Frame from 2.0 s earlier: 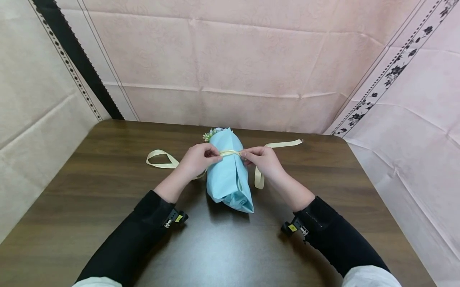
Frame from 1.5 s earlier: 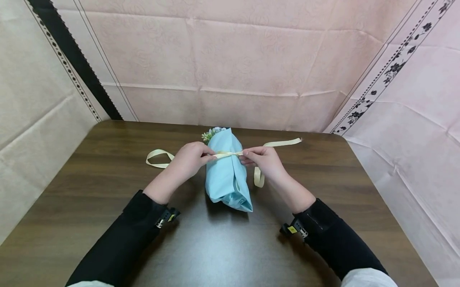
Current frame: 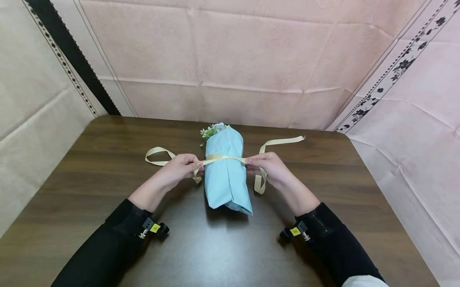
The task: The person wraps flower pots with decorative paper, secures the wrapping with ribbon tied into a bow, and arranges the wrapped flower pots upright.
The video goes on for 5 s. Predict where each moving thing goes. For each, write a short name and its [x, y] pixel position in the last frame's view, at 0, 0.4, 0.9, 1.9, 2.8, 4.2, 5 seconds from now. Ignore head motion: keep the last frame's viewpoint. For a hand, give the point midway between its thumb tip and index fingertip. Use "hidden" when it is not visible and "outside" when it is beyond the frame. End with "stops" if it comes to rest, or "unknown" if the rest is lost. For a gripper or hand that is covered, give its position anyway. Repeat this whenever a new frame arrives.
left hand: [199, 168] [197, 170] [197, 171] [198, 173] [211, 135] [214, 121] [215, 120]

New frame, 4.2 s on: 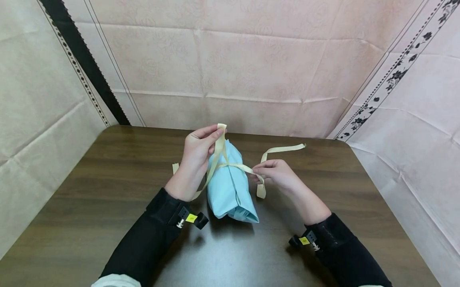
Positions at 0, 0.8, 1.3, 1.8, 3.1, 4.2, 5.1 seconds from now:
left hand: [219, 127] [220, 126] [223, 126] [225, 127] [226, 142] [206, 155] [228, 157]
right hand: [251, 171] [254, 162] [246, 147] [229, 138] [228, 140] [234, 138] [232, 136]

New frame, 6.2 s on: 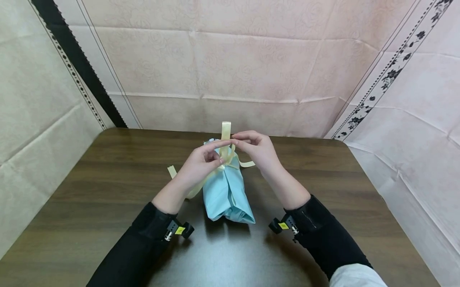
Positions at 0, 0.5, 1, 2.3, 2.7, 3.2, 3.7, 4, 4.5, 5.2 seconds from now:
left hand: [227, 151] [225, 147] [224, 145] [220, 147] [219, 145] [220, 145] [218, 144] [216, 145] [220, 143] [225, 143]
right hand: [232, 138] [224, 165] [221, 169] [244, 158] [250, 163] [231, 175] [249, 168] [240, 164] [229, 166] [232, 164]

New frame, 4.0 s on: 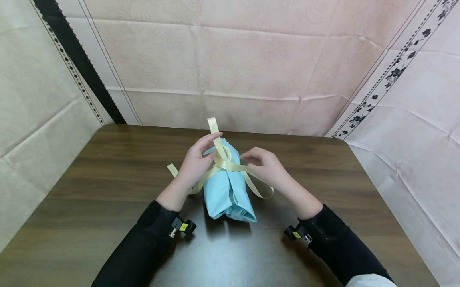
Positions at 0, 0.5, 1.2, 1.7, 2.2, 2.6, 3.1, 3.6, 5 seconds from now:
left hand: [218, 142] [221, 141] [226, 141] [226, 141] [226, 141] [227, 142] [228, 143] [227, 143] [224, 142]
right hand: [241, 162] [230, 164] [233, 163] [236, 160] [232, 158] [229, 155] [231, 151] [230, 152] [235, 151]

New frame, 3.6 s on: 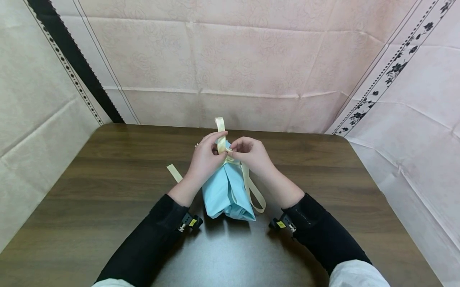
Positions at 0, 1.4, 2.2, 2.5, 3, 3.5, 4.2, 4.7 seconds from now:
pale yellow ribbon: [229, 159] [228, 156] [229, 154] [229, 153] [229, 153] [228, 154] [225, 157] [219, 160]
left hand: [225, 142] [222, 141] [206, 130] [206, 135] [200, 139] [194, 141] [185, 149] [181, 154]
right hand: [228, 151] [233, 150] [236, 147] [239, 145] [252, 143] [258, 144] [263, 152] [264, 159]

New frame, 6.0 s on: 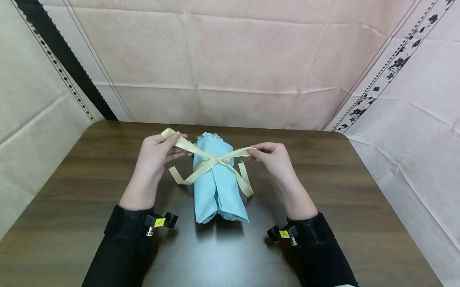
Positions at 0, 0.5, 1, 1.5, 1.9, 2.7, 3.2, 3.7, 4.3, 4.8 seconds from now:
flower pot wrapped in blue paper: [216, 177] [216, 177] [216, 177] [216, 177] [216, 177] [216, 177] [220, 176] [219, 174] [220, 154] [227, 132]
pale yellow ribbon: [216, 159] [219, 155] [217, 158] [219, 159] [222, 159] [225, 159] [223, 159] [222, 159] [221, 154] [227, 152]
left hand: [182, 135] [171, 146] [167, 157] [171, 155] [178, 145] [193, 168] [204, 168] [206, 163] [211, 149] [215, 136]
right hand: [247, 150] [250, 155] [252, 160] [253, 159] [252, 158] [239, 170] [232, 161] [225, 163] [227, 148] [231, 140]

